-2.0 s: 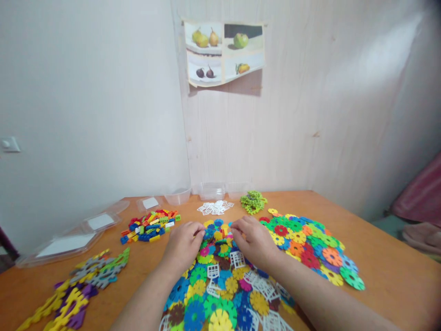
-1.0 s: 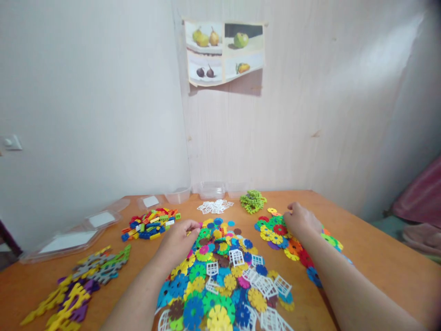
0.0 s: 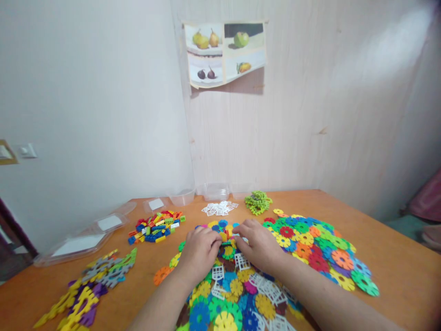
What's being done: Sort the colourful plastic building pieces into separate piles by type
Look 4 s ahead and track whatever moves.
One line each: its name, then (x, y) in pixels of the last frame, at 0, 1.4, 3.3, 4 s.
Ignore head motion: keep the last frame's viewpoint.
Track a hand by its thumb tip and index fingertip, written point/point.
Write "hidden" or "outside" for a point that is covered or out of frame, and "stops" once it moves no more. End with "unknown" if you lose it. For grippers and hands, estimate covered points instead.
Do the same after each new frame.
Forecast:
white lattice window piece: (242, 262) (242, 262) (242, 262) (235, 245)
left hand: (220, 241)/(221, 247) (217, 238)/(218, 238) (186, 227)/(188, 231) (193, 223)/(194, 229)
right hand: (238, 237)/(233, 234) (285, 216)/(288, 210) unknown

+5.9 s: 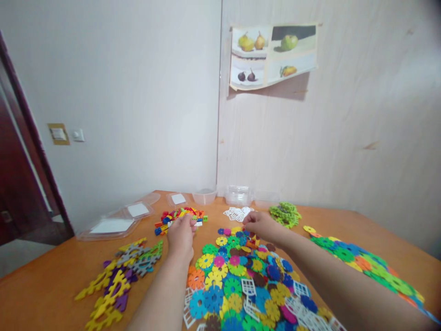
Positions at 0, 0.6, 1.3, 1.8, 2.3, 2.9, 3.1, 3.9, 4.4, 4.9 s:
small red brick: hidden hidden hidden (252, 239) (250, 239) (216, 223) hidden hidden hidden hidden
left hand: (193, 215)/(193, 219) (181, 218)/(182, 220) stops
right hand: (247, 231)/(246, 229) (208, 212)/(210, 214) (222, 216)/(222, 216) (258, 249)/(251, 241) (255, 245)/(252, 245) (215, 221)/(215, 222) unknown

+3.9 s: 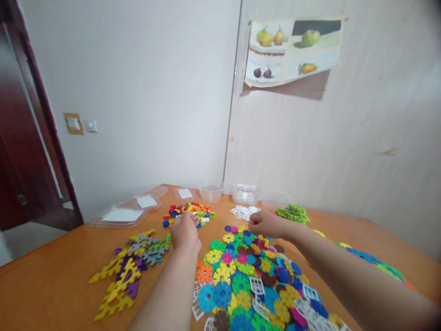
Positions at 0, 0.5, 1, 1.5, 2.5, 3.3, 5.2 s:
left hand: (191, 213)/(193, 214) (192, 212)/(193, 214) (192, 213)/(193, 214) (192, 213)/(193, 214) (190, 213)/(192, 214) (193, 213)/(194, 214) (201, 211)/(203, 213)
right hand: (251, 232)/(254, 232) (253, 239)/(257, 242) (261, 246)/(261, 244) (257, 236)/(259, 235) (212, 207)/(213, 204) (273, 247)/(270, 246) (245, 232)/(248, 230)

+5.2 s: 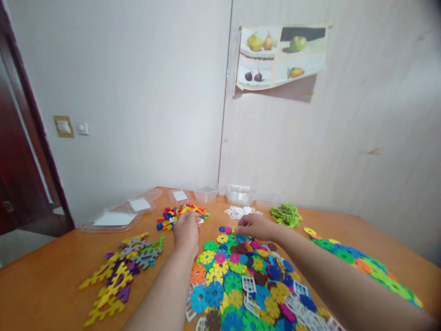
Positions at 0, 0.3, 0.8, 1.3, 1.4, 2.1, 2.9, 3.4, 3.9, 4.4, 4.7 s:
left hand: (195, 213)/(197, 215) (201, 214)/(202, 216) (199, 214)/(200, 216) (182, 213)/(184, 215) (182, 214)/(184, 215) (186, 213)/(187, 215) unknown
right hand: (239, 233)/(242, 230) (249, 240)/(248, 241) (239, 234)/(238, 234) (219, 223)/(220, 225) (213, 223)/(215, 225) (241, 219)/(242, 219) (251, 248)/(255, 251) (270, 249)/(272, 248) (270, 270)/(264, 253) (261, 247)/(256, 248) (268, 262)/(265, 252)

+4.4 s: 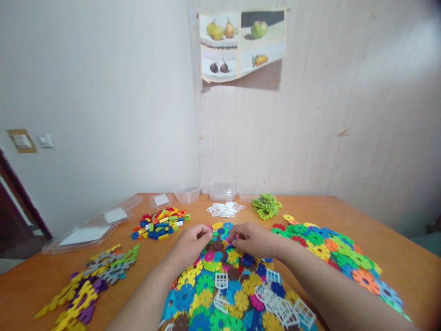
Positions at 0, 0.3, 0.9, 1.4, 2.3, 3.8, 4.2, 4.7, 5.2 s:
left hand: (214, 233)/(214, 238) (217, 237)/(218, 241) (220, 242)/(221, 247) (218, 243)/(220, 247) (218, 243)/(220, 247) (199, 222)/(198, 224) (164, 221)/(163, 220) (173, 216)/(172, 215) (182, 218)/(183, 216)
right hand: (236, 243)/(232, 244) (242, 257)/(241, 247) (240, 256)/(237, 257) (255, 268)/(246, 259) (247, 252)/(249, 254) (226, 236)/(225, 233) (237, 223)/(236, 223) (249, 244)/(248, 245) (243, 248)/(245, 244)

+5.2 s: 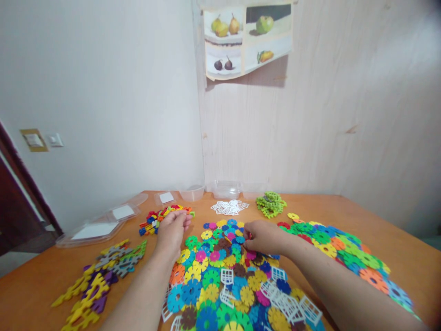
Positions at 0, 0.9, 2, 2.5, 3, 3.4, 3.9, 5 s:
left hand: (188, 215)/(188, 213) (234, 236)/(234, 234) (189, 214)/(186, 212) (165, 219)/(164, 216) (190, 213)/(190, 211) (230, 232)/(230, 230) (183, 214)/(182, 218) (198, 212)/(198, 216)
right hand: (248, 245)/(250, 241) (230, 228)/(236, 238) (235, 220)/(238, 223) unknown

